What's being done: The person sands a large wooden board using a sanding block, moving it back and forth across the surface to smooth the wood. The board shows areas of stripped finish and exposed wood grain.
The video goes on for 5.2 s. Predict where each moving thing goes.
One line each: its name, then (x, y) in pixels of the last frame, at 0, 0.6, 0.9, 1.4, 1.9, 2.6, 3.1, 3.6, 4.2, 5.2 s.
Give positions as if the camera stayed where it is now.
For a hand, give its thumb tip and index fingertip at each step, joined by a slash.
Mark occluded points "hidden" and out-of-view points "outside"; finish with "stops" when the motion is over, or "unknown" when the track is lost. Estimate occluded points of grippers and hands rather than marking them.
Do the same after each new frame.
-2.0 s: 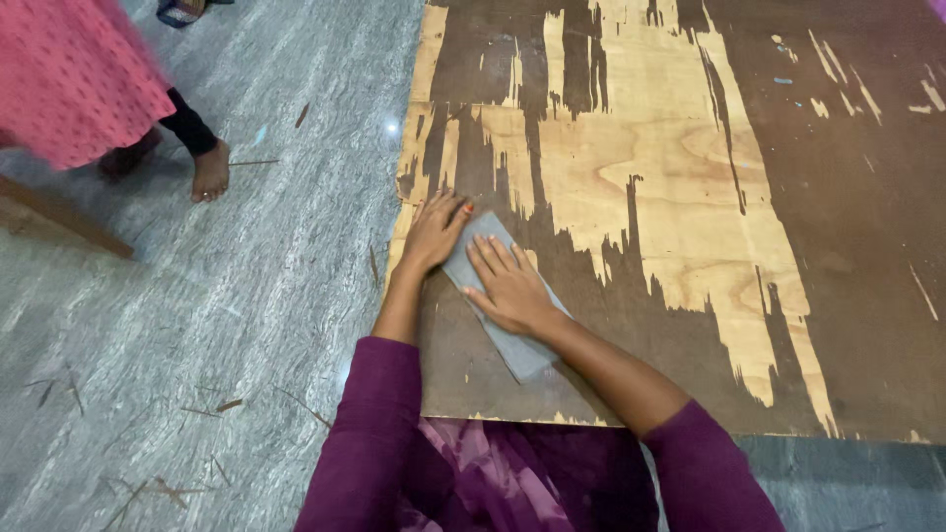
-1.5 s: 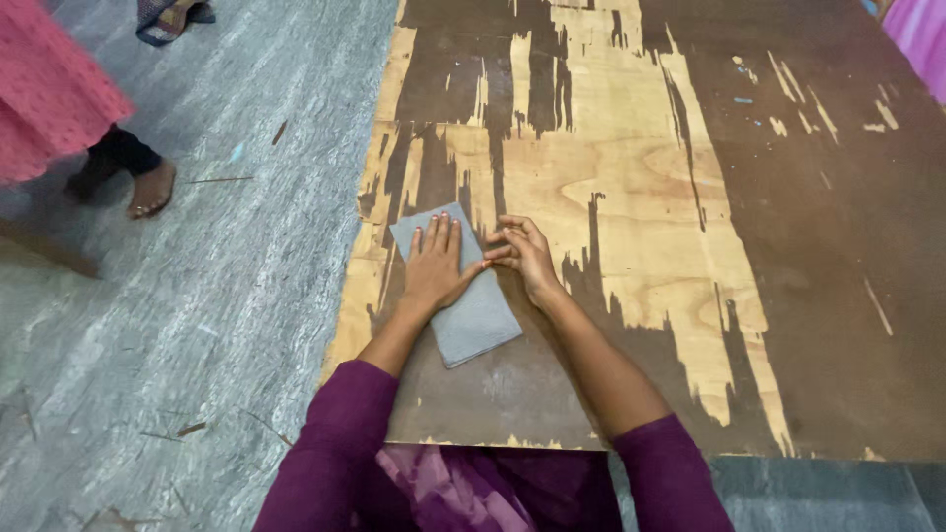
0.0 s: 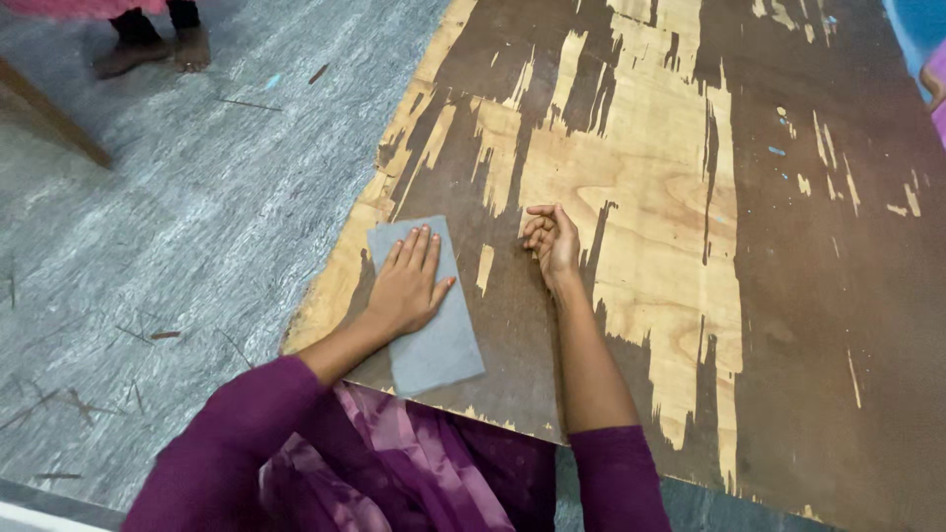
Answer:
grey folded sandpaper sheet: (426, 306) (437, 263) (443, 232) (414, 336) (443, 268) (426, 314) (440, 263) (439, 291) (435, 276) (444, 306)
left hand: (449, 280)/(431, 235) (462, 239)/(448, 199) (467, 209)/(449, 171) (450, 323)/(440, 269) (470, 250)/(455, 206) (454, 291)/(430, 243) (467, 243)/(448, 199) (466, 273)/(446, 226) (394, 286)/(374, 237) (371, 272)/(369, 248)
right hand: (561, 205)/(531, 212) (559, 202)/(530, 209) (558, 203)/(530, 210) (561, 201)/(533, 208) (560, 201)/(531, 208) (560, 200)/(533, 207) (557, 199)/(530, 206) (528, 212)/(516, 216) (396, 267)/(425, 223) (411, 296)/(421, 255)

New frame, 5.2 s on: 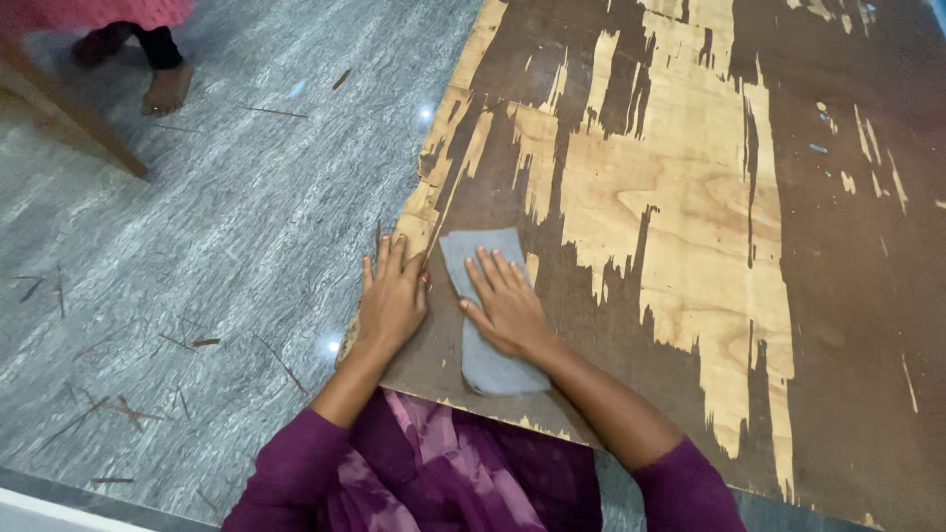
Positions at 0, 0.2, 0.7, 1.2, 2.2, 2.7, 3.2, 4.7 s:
grey folded sandpaper sheet: (495, 310) (498, 243) (486, 322) (503, 292) (492, 348) (485, 239) (489, 354) (502, 316)
right hand: (463, 301)/(471, 259) (472, 226)/(491, 192) (449, 322)/(449, 273) (468, 286)/(479, 240) (461, 348)/(462, 297) (456, 226)/(469, 190) (460, 357)/(457, 305) (466, 305)/(482, 261)

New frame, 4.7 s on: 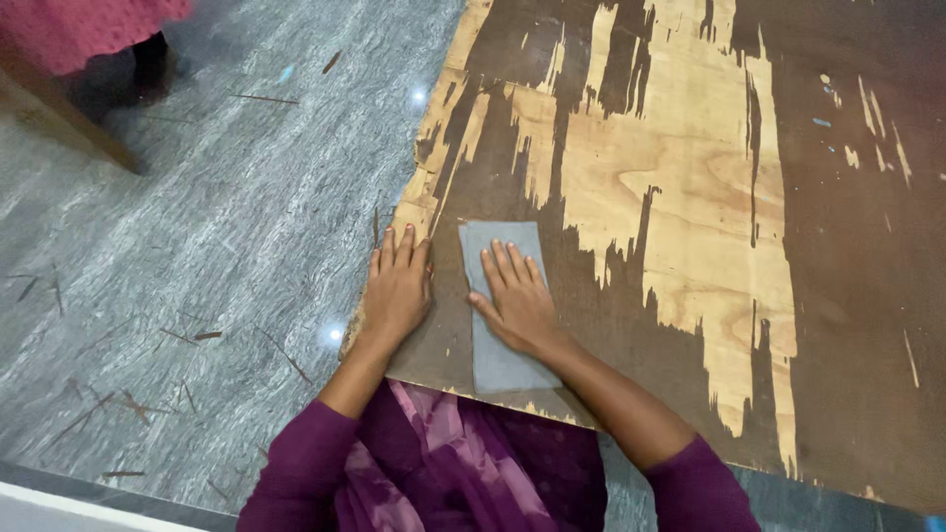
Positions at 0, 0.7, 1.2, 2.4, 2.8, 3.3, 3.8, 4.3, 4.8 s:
grey folded sandpaper sheet: (508, 304) (477, 287) (517, 287) (520, 260) (470, 247) (507, 369) (469, 259) (516, 368) (544, 266)
left hand: (429, 269)/(423, 239) (438, 265)/(421, 239) (443, 267)/(424, 241) (431, 276)/(417, 241) (431, 306)/(409, 250) (443, 307)/(428, 261) (430, 267)/(417, 239) (426, 156)/(443, 168) (434, 159)/(450, 170)
right hand: (472, 295)/(487, 250) (452, 288)/(450, 242) (479, 279)/(494, 233) (486, 246)/(501, 205) (442, 244)/(445, 198) (481, 413)/(461, 352) (438, 251)/(441, 207) (488, 391)/(483, 332) (514, 252)/(532, 210)

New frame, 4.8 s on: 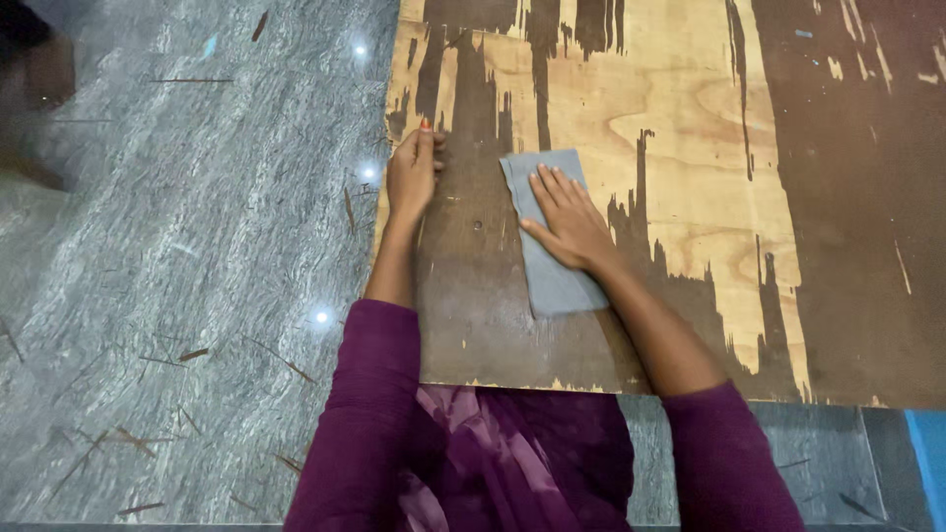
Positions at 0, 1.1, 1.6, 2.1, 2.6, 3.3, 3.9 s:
grey folded sandpaper sheet: (556, 232) (536, 228) (472, 280) (531, 288) (479, 274) (492, 280) (489, 219)
left hand: (425, 129)/(442, 139) (401, 118)/(435, 131) stops
right hand: (524, 222)/(536, 173) (499, 213)/(522, 168) (428, 282)/(429, 223) (496, 277)/(508, 223) (439, 271)/(444, 213) (456, 274)/(463, 217) (449, 209)/(471, 160)

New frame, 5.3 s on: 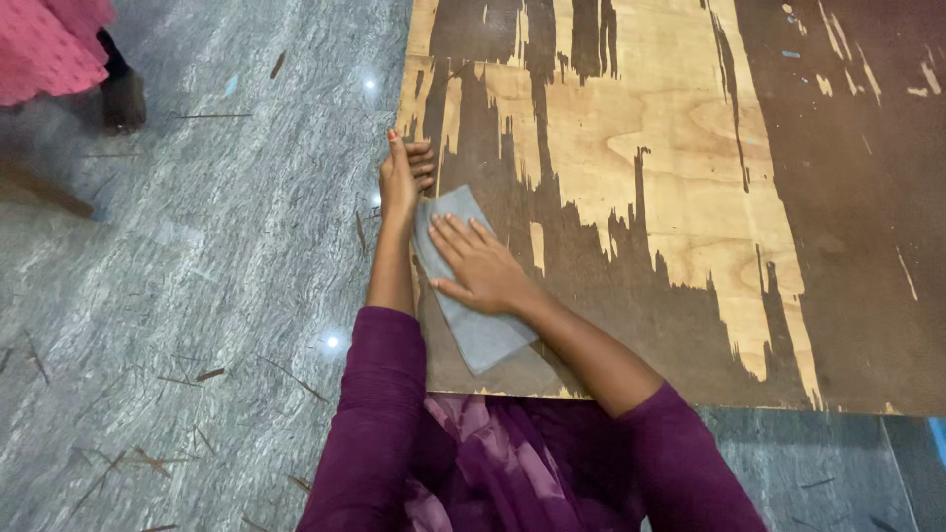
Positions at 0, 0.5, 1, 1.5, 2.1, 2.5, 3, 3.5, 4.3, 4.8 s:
grey folded sandpaper sheet: (473, 279) (540, 315) (479, 224) (500, 341) (483, 246) (489, 325) (521, 252) (478, 288) (472, 258) (498, 268)
left hand: (391, 136)/(427, 148) (391, 137)/(427, 152) (382, 137)/(421, 148) (378, 138)/(419, 147) (379, 137)/(420, 147) (381, 136)/(421, 147) (382, 136)/(421, 146) (379, 137)/(421, 146) (385, 138)/(421, 150) (426, 147)/(434, 155)
right hand: (433, 281)/(433, 225) (501, 311)/(511, 255) (443, 222)/(451, 171) (465, 363)/(451, 302) (448, 242)/(454, 191) (453, 336)/(444, 278) (482, 243)/(502, 195) (439, 297)/(432, 242) (434, 254)/(435, 202) (464, 262)/(469, 211)

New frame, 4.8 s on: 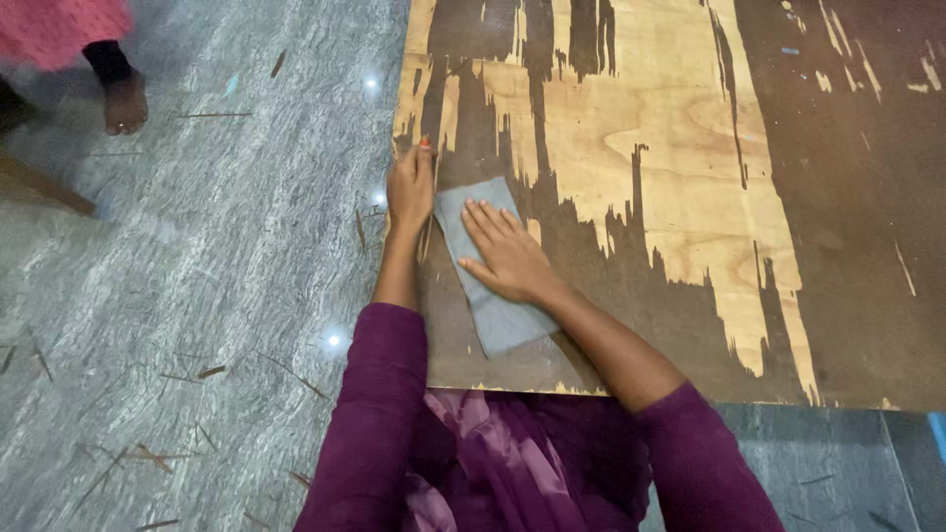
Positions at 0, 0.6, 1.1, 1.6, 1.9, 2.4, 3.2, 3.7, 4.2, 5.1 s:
grey folded sandpaper sheet: (495, 266) (497, 309) (486, 219) (557, 341) (568, 297) (547, 228) (526, 297) (483, 228) (513, 320) (482, 274)
left hand: (423, 146)/(432, 155) (430, 145)/(435, 157) (428, 147)/(435, 156) (431, 149)/(437, 159) (431, 149)/(437, 158) (432, 149)/(438, 158) (429, 151)/(436, 155) (420, 146)/(432, 154) (419, 143)/(433, 153) (393, 137)/(426, 146)
right hand: (462, 260)/(466, 210) (465, 309)/(464, 253) (451, 207)/(469, 162) (525, 338)/(538, 281) (531, 281)/(552, 234) (516, 212)/(540, 172) (489, 289)/(506, 238) (447, 227)/(453, 177) (476, 319)/(487, 264) (448, 278)/(443, 225)

